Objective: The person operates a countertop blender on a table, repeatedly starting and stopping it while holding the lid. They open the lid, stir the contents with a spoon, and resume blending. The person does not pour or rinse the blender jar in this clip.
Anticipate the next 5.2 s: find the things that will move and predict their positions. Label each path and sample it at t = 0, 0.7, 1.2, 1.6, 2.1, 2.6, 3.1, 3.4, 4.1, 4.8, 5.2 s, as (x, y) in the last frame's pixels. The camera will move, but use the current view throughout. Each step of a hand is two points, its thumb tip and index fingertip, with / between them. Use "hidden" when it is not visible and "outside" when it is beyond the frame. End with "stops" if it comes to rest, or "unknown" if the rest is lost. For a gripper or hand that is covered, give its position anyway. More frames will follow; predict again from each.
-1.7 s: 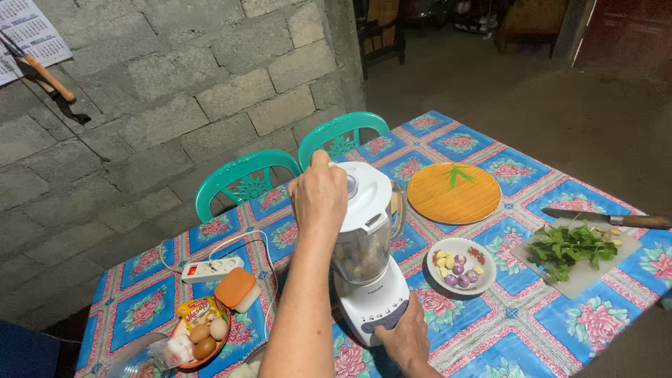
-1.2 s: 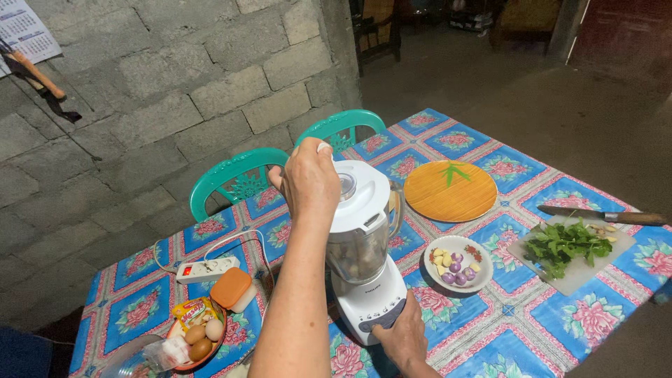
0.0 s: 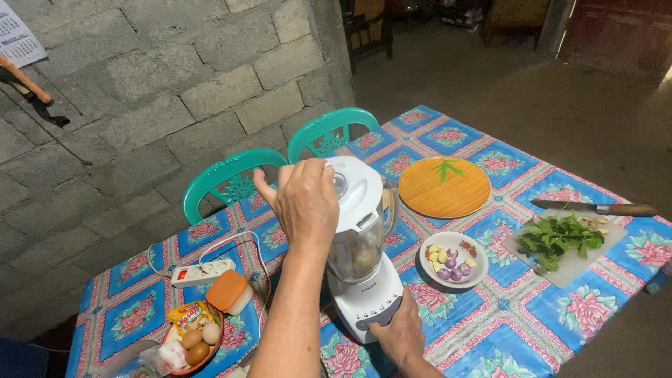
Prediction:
white plastic stirring spatula: (331, 168) (318, 166) (313, 176) (326, 178) (328, 175) (329, 171) (320, 163) (325, 174) (331, 172) hidden hidden
left hand: (331, 170)/(328, 169) (321, 164)/(318, 169) (306, 159)/(308, 163) (329, 181)/(325, 178) (328, 177)/(326, 172) (329, 174)/(323, 172) (320, 160)/(316, 167) (315, 153)/(313, 159) (334, 174)/(330, 174) (332, 173)/(326, 175) (329, 170)/(324, 172)

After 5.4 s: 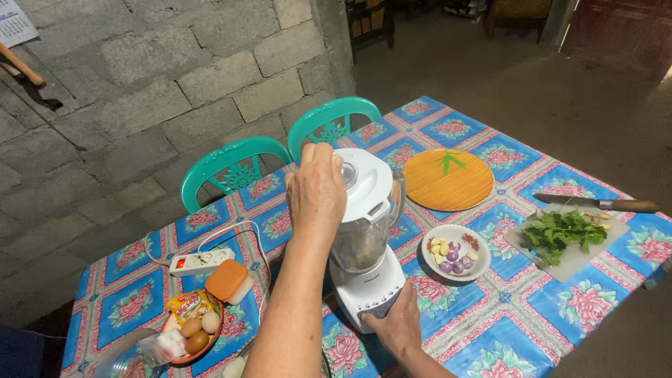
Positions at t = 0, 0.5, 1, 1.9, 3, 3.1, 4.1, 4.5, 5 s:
white blender lid: (353, 183) (353, 183) (353, 183) (336, 181) (316, 155) (318, 157) (311, 162) (318, 157) (315, 154)
white plastic stirring spatula: hidden (338, 158) (339, 160) (334, 167) (332, 137) (334, 129) (444, 102) (415, 165) (438, 140)
left hand: (337, 159)/(331, 161) (338, 158)/(332, 160) (339, 160)/(333, 161) (324, 165)/(297, 170) (320, 140)/(280, 128) (321, 140)/(280, 130) (293, 141)/(302, 143) (293, 138)/(299, 142) (312, 140)/(289, 119)
right hand: (363, 318)/(413, 280) (365, 320)/(414, 280) (366, 320)/(413, 282) (367, 197)/(394, 170) (337, 110)/(333, 107) (338, 94)/(334, 92) (523, 56)/(529, 60) (489, 147)/(482, 145) (513, 118)/(509, 109)

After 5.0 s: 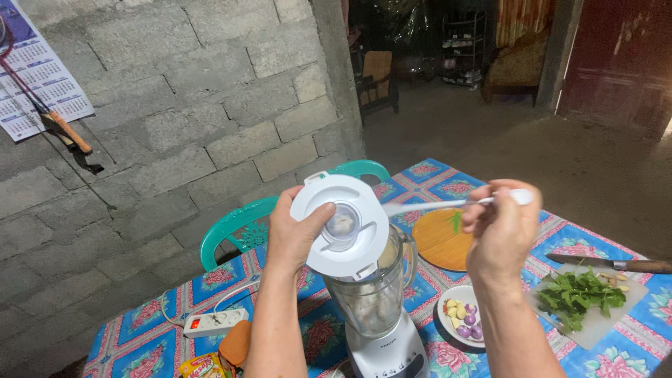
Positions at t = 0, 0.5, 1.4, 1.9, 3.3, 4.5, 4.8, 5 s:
white blender lid: (339, 225) (343, 233) (294, 214) (322, 210) (327, 223) (333, 223) stops
white plastic stirring spatula: (443, 205) (404, 195) (394, 205) (392, 215) (417, 216) (425, 218) (438, 218) (431, 212)
left hand: (332, 206)/(311, 188) (332, 209)/(318, 204) (287, 221)/(315, 211) (300, 199)/(327, 208) (304, 202)/(326, 206) stops
right hand: (506, 189)/(501, 181) (490, 160)/(465, 160) (491, 193)/(471, 189) (467, 205)/(451, 203) (489, 196)/(474, 195) (496, 194)/(480, 196) (522, 192)/(506, 195) (518, 193)/(502, 194)

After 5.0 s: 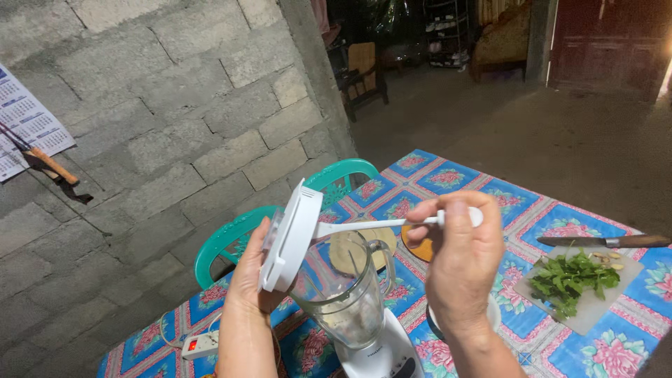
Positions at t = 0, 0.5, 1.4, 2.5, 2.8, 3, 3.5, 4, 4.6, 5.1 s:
white blender lid: (291, 237) (271, 236) (260, 216) (260, 224) (263, 225) (262, 226) (256, 229) (263, 230) (247, 232) (253, 231)
white plastic stirring spatula: (383, 224) (364, 230) (322, 262) (294, 269) (305, 269) (307, 279) (311, 279) (292, 277) (311, 264) (309, 262)
left hand: (264, 221)/(292, 225) (240, 222)/(268, 219) (219, 221)/(250, 206) (222, 227)/(248, 215) (224, 228)/(248, 216) (223, 230)/(246, 218) (218, 233)/(239, 219) (226, 234)/(248, 221) (211, 237)/(234, 220) (215, 236)/(238, 221)
right hand: (456, 202)/(443, 202) (394, 201)/(388, 199) (321, 239)/(321, 235) (282, 263)/(289, 265) (299, 261)/(306, 266) (312, 276)/(323, 283) (310, 270)/(314, 274) (283, 269)/(292, 267) (321, 249)/(323, 246) (313, 287)/(318, 283)

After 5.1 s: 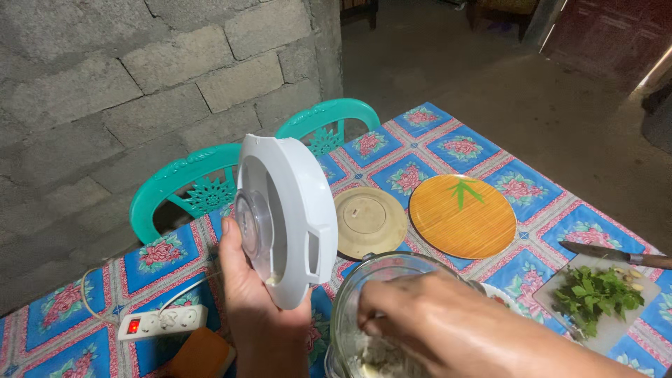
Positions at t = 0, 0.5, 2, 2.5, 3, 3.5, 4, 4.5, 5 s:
white blender lid: (286, 219) (276, 221) (263, 223) (267, 219) (256, 217) (254, 220) (258, 220) (248, 220) (248, 219)
white plastic stirring spatula: (403, 302) (404, 302) (400, 304) (396, 311) (409, 301) (413, 305) (417, 309) (421, 314) hidden
left hand: (223, 224)/(259, 196) (213, 231)/(248, 199) (198, 233)/(231, 196) (201, 229)/(242, 191) (194, 228)/(232, 192) (194, 236)/(237, 205) (197, 233)/(241, 203) (204, 240)/(237, 211) (275, 247)/(206, 216)
right hand: (398, 336)/(398, 325) (404, 290)/(393, 286) (396, 300)/(398, 292) (387, 299)/(382, 285) (408, 291)/(404, 295) (408, 337)/(399, 334) (402, 336)/(405, 343) (420, 300)/(425, 313) (410, 317)/(417, 314)

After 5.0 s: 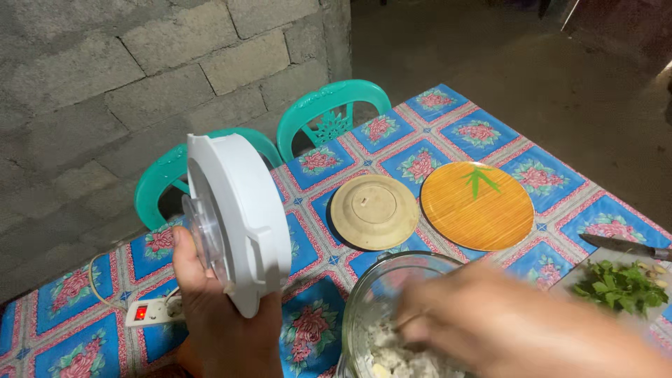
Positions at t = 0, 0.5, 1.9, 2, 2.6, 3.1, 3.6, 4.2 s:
white blender lid: (238, 222) (243, 221) (228, 229) stops
white plastic stirring spatula: hidden hidden (415, 345) (415, 345) (419, 343) (414, 328) (422, 331) (391, 341)
left hand: (269, 253)/(192, 219) (178, 232)/(222, 197) (250, 254)/(213, 216) (215, 251)/(223, 215) (164, 245)/(217, 212) (167, 245)/(225, 212) (167, 252)/(219, 218) (169, 247)/(213, 211)
right hand: (417, 333)/(424, 328) (397, 346)/(401, 331) (457, 339)/(450, 342) (404, 361)/(397, 352) (413, 317)/(393, 309) (430, 322)/(420, 317) (431, 336)/(424, 320) (384, 321)/(386, 318)

